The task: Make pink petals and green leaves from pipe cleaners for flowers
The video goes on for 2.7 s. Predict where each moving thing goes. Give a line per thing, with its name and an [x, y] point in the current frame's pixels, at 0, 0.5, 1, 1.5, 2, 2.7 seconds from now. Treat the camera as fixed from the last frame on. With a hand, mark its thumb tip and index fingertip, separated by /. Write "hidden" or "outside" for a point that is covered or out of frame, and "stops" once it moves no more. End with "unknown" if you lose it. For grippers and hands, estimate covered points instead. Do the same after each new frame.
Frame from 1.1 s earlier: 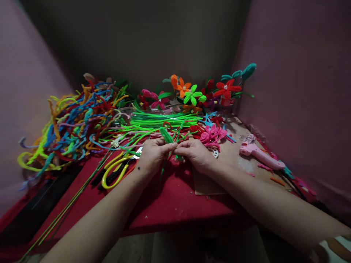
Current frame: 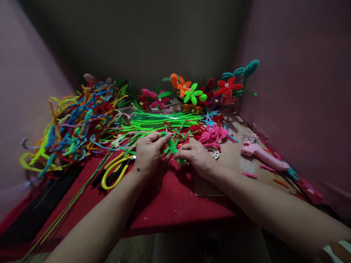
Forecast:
green pipe cleaner leaf with stem: [173, 147] [186, 136] [188, 134] [188, 134] [196, 133] [193, 132]
left hand: [171, 134]/[165, 145] [172, 155]/[166, 154] [163, 149]/[162, 152] [162, 140]/[162, 145] [159, 135]/[157, 143] [176, 149]/[175, 149]
right hand: [178, 155]/[182, 160] [187, 141]/[189, 147] [188, 140]/[191, 143] [188, 143]/[188, 137] [193, 139]/[197, 135] [182, 143]/[184, 145]

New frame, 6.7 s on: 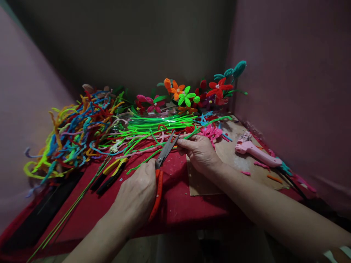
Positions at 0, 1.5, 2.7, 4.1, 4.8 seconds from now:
scissors with red and yellow handles: [159, 164] [150, 151] [155, 158] [159, 161] [164, 141]
left hand: [151, 178]/[157, 167] [163, 159]/[157, 143] [151, 173]/[157, 152] [148, 174]/[153, 162] [158, 155]/[163, 131]

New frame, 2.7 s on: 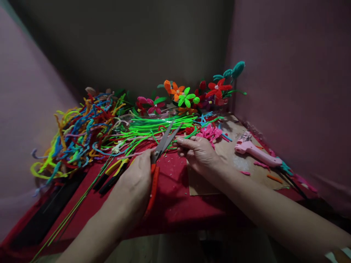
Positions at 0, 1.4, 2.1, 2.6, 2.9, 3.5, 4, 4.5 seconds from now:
scissors with red and yellow handles: [155, 158] [159, 161] [164, 141] [145, 143] [152, 149] [162, 155] stops
left hand: [151, 173]/[157, 152] [148, 173]/[153, 162] [158, 155]/[162, 131] [147, 152]/[150, 138] [146, 161]/[151, 139] [153, 165]/[157, 151] [152, 164]/[156, 152] [151, 165]/[156, 153]
right hand: [177, 140]/[179, 141] [177, 144]/[176, 146] [174, 145]/[174, 147] [188, 129]/[187, 132] [186, 130]/[185, 132] [184, 136]/[189, 136] stops

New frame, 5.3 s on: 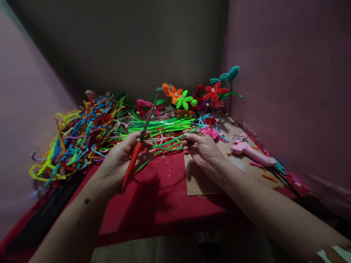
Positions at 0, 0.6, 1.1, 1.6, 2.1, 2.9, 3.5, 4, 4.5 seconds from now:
green pipe cleaner leaf with stem: [189, 132] [185, 141] [182, 134] [180, 141] [196, 133] [190, 136] [190, 134] [190, 136] [184, 138]
scissors with red and yellow handles: [140, 141] [164, 144] [134, 146] [147, 152] [152, 156] [159, 162] [159, 162] [158, 160] [139, 151]
left hand: [151, 152]/[151, 137] [177, 160]/[175, 148] [150, 155]/[146, 155] [160, 160]/[158, 147] unknown
right hand: [184, 134]/[186, 133] [172, 145]/[169, 142] [182, 132]/[183, 136] [168, 148]/[169, 150] [176, 143]/[178, 141] [177, 146]/[178, 141] [175, 147]/[178, 141] [179, 144]/[183, 141] [179, 144]/[182, 140]

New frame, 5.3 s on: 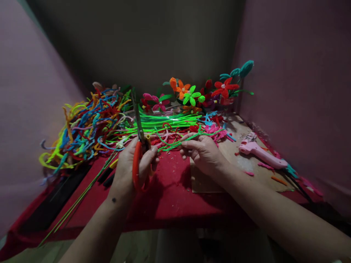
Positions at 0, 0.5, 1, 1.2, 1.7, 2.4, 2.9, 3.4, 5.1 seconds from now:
green pipe cleaner leaf with stem: [189, 138] [191, 143] [200, 135] [202, 136] [204, 134] [204, 136] [204, 136] [201, 135] [194, 135]
scissors with red and yellow handles: [141, 141] [151, 142] [152, 151] [161, 159] [160, 154] [161, 153] [159, 153] [154, 147] [145, 146]
left hand: [161, 147]/[156, 142] [169, 148]/[166, 139] [153, 162]/[156, 145] [153, 171]/[158, 150] [152, 166]/[156, 148] [151, 163]/[155, 149] [150, 163]/[155, 158] [154, 154]/[157, 141] [162, 156]/[158, 151]
right hand: [181, 145]/[182, 142] [174, 151]/[172, 153] [183, 136]/[183, 141] [185, 136]/[185, 140] [188, 138]/[187, 140] [185, 139]/[186, 142] [184, 138]/[183, 140] [184, 138]/[183, 143] [181, 140]/[181, 143]

